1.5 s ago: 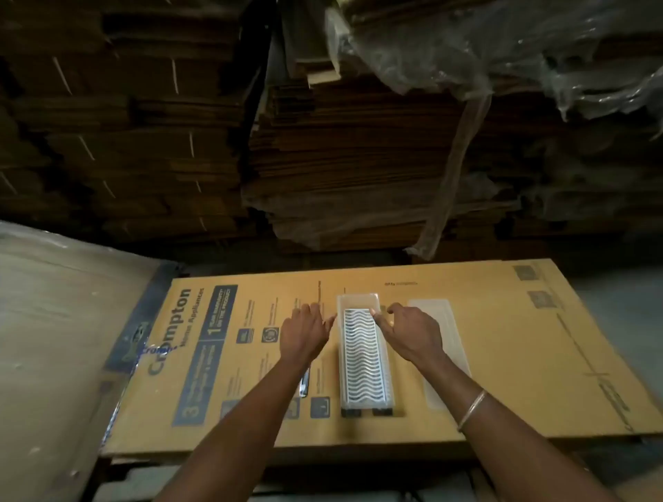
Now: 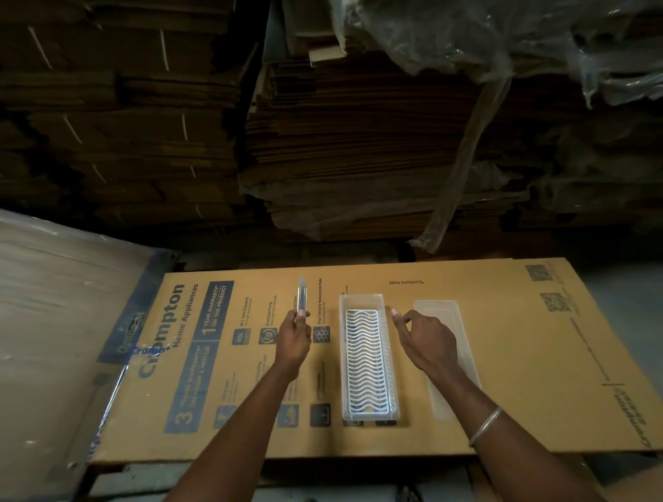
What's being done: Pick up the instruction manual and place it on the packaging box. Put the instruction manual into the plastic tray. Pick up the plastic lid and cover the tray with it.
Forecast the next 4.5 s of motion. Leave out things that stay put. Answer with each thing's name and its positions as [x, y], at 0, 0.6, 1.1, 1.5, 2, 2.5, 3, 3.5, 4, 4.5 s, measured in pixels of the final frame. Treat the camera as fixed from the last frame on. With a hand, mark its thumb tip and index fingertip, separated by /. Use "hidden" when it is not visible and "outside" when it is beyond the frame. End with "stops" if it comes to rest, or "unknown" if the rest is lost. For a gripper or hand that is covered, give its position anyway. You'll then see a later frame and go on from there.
slim silver and black utility knife: [301, 308] [322, 314] [356, 331] [368, 352] [369, 357] hidden hidden hidden [367, 364] [367, 364]
translucent plastic lid: [456, 354] [456, 354] [456, 354] [456, 354] [443, 351] [378, 338] [363, 359] stops
left hand: [302, 311]/[311, 317] [322, 318]/[328, 297] [359, 326]/[355, 324] [368, 357]/[361, 343] [362, 356]/[362, 340] [345, 340]/[341, 328] [347, 416]/[341, 396] [356, 410]/[341, 397] [353, 410]/[340, 390] [352, 406]/[339, 388]
right hand: [395, 311]/[404, 320] [391, 305]/[400, 314] [410, 318]/[421, 330] [421, 366]/[453, 348] [419, 370]/[452, 339] [357, 359]/[389, 317] [337, 379]/[372, 332] [366, 357]/[374, 326] [364, 349]/[374, 294] [363, 348]/[373, 294]

